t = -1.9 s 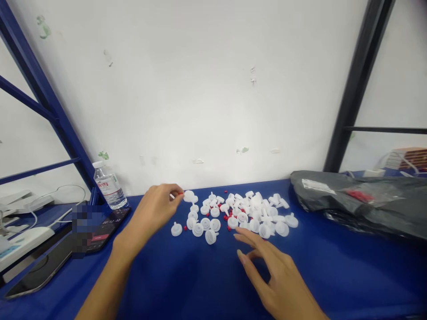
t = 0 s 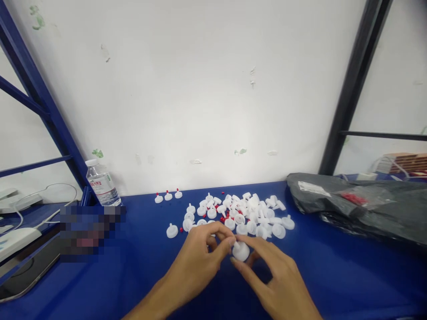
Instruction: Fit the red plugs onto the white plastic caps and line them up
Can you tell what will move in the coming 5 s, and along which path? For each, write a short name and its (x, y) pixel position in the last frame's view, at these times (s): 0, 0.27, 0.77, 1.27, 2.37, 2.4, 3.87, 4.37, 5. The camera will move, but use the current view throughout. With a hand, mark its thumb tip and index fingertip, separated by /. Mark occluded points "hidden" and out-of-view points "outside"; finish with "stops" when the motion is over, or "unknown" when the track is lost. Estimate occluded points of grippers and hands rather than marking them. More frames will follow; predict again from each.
white plastic nozzle cap: (241, 251) (239, 248) (239, 248) (239, 247) (239, 248) (239, 248) (239, 246) (241, 249) (212, 196)
small red plug: (223, 194) (223, 194) (226, 192) hidden hidden hidden (229, 239) (233, 240) (209, 190)
left hand: (235, 238)/(238, 247) (225, 207)/(227, 212) (226, 193)/(225, 191) (221, 188)/(222, 188) (230, 180)/(231, 182) (230, 179)/(230, 181) (230, 241)/(234, 240) (232, 244)/(237, 243) (208, 195)/(209, 193)
right hand: (238, 260)/(235, 237) (239, 257)/(235, 236) (238, 259)/(236, 241) (237, 257)/(236, 238) (238, 259)/(234, 239) (238, 258)/(234, 239) (240, 254)/(238, 234) (242, 258)/(236, 238) (243, 251)/(240, 229)

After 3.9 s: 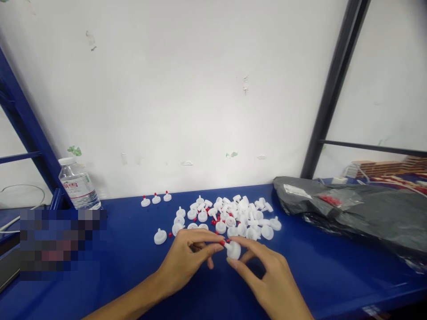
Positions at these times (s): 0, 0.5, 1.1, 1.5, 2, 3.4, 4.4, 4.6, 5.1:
white plastic nozzle cap: (233, 250) (234, 253) (204, 199) (179, 191) stops
white plastic nozzle cap: (160, 236) (160, 236) (160, 236) (160, 236) (160, 236) (229, 254) (231, 250) stops
small red plug: (223, 243) (227, 244) (202, 193) (191, 191) (178, 189) stops
small red plug: (170, 235) (170, 235) (170, 235) (170, 235) (170, 235) (170, 235) (208, 235) (210, 237) (214, 238)
left hand: (223, 245)/(227, 244) (225, 248)/(230, 247) (201, 198)/(201, 196) (178, 189)/(180, 188) (179, 184)/(179, 182) (171, 224)/(170, 221) (213, 232)/(208, 233) (211, 236)/(208, 236) (212, 238)/(212, 238)
right hand: (232, 258)/(230, 237) (235, 262)/(228, 242) (236, 255)/(233, 232) (240, 252)/(234, 236) (241, 252)/(235, 237) (230, 264)/(229, 248) (231, 260)/(229, 242) stops

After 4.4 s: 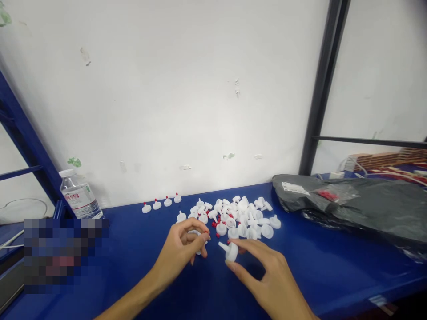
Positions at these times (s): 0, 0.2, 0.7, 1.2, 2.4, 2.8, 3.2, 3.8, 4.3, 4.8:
white plastic nozzle cap: (231, 252) (231, 252) (231, 252) (229, 258) (204, 202) (187, 196) stops
white plastic nozzle cap: (181, 217) (181, 217) (181, 217) (181, 217) (181, 217) (181, 217) (181, 217) (183, 216) (193, 213) (264, 236)
small red plug: (207, 237) (210, 239) (214, 240) (219, 252) (200, 198) (195, 195) (191, 193) (186, 191) stops
left hand: (212, 234)/(208, 236) (210, 238)/(208, 238) (212, 241)/(212, 241) (218, 252)/(222, 253) (200, 200)/(199, 198) (187, 192)/(188, 191) (186, 195)/(188, 194) (185, 209)/(182, 211) (191, 207)/(190, 210) (235, 235)/(239, 233)
right hand: (231, 261)/(229, 243) (231, 262)/(228, 242) (231, 263)/(229, 242) (230, 271)/(225, 245) (241, 255)/(235, 235) (246, 252)/(238, 239) (247, 253)/(238, 241) (247, 252)/(237, 245) (241, 252)/(235, 232) (257, 240)/(260, 224)

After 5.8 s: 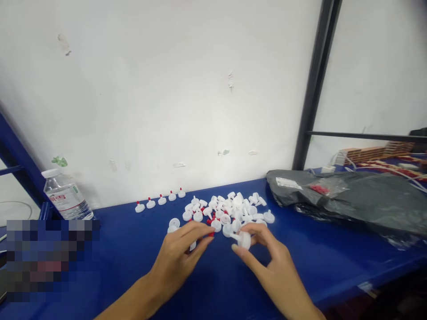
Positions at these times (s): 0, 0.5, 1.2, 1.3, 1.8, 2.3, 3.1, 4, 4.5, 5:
white plastic nozzle cap: (244, 239) (232, 253) (234, 264) (234, 264) (224, 250) (136, 214) stops
white plastic nozzle cap: (174, 223) (174, 223) (174, 223) (174, 223) (174, 223) (174, 223) (174, 223) (173, 217) (221, 244) (235, 246)
small red plug: (212, 235) (220, 251) (219, 263) (219, 265) (209, 246) (134, 205) (136, 206) stops
left hand: (210, 237)/(216, 231) (215, 256)/(226, 253) (215, 265)/(227, 259) (214, 267)/(227, 263) (214, 245)/(218, 246) (134, 213)/(135, 216) (139, 207)/(134, 214) (175, 212)/(174, 217) (218, 253)/(222, 244) (212, 233)/(214, 232)
right hand: (236, 246)/(241, 234) (228, 263)/(227, 245) (227, 276)/(228, 256) (228, 281)/(228, 260) (228, 268)/(227, 245) (237, 246)/(230, 243) (234, 252)/(227, 249) (232, 254)/(226, 252) (229, 255)/(221, 238) (231, 249)/(232, 247)

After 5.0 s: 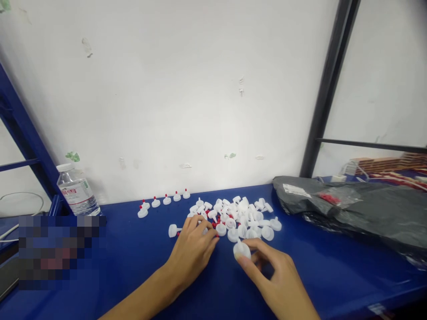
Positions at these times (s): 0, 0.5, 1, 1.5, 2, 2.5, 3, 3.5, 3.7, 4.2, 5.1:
white plastic nozzle cap: (242, 252) (242, 256) (239, 262) (239, 262) (239, 262) (237, 265) (237, 266) (238, 263) (238, 263) (209, 221) (157, 208)
small red plug: hidden hidden (223, 241) (217, 226) (219, 229) (229, 252) (230, 252) (231, 251) (231, 253) (205, 215) (156, 201)
left hand: (217, 237)/(220, 236) (223, 248)/(223, 253) (226, 239)/(226, 237) (216, 225)/(220, 232) (219, 228)/(223, 234) (233, 257)/(233, 252) (232, 256)/(235, 252) (233, 255)/(240, 248) (234, 259)/(239, 248) (205, 217)/(205, 211) (157, 202)/(159, 201)
right hand: (238, 255)/(238, 252) (238, 257)/(242, 261) (232, 265)/(241, 272) (232, 267)/(242, 272) (231, 267)/(241, 273) (230, 273)/(240, 275) (228, 277)/(239, 278) (230, 270)/(236, 272) (229, 269)/(234, 273) (240, 254)/(238, 235) (238, 257)/(235, 240)

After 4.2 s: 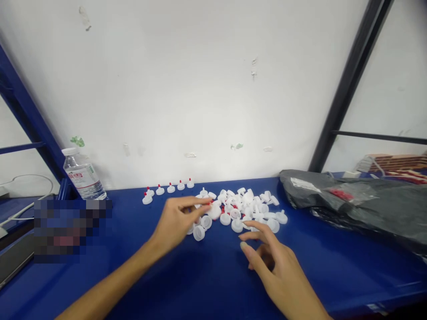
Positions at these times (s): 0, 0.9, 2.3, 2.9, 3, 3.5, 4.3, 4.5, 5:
white plastic nozzle cap: (214, 211) (160, 195) stops
white plastic nozzle cap: (177, 217) (177, 217) (210, 223) (243, 248) (243, 247) (242, 248) (241, 249) (241, 250) (241, 254)
small red plug: (210, 204) (159, 189) stops
small red plug: (182, 222) (182, 222) hidden hidden hidden (182, 223) (224, 236) (228, 241) (230, 245)
left hand: (210, 206)/(210, 201) (160, 190)/(162, 189) (214, 229)/(216, 217) (224, 220)/(226, 220) (205, 208)/(206, 215) (186, 223)/(185, 223) (228, 237)/(228, 236) (232, 243)/(233, 243) (234, 246)/(235, 248)
right hand: (245, 245)/(242, 226) (243, 247)/(239, 230) (238, 255)/(236, 237) (240, 258)/(236, 237) (240, 257)/(236, 235) (240, 256)/(235, 235) (238, 257)/(238, 243) (237, 259)/(237, 244) (239, 260)/(239, 248)

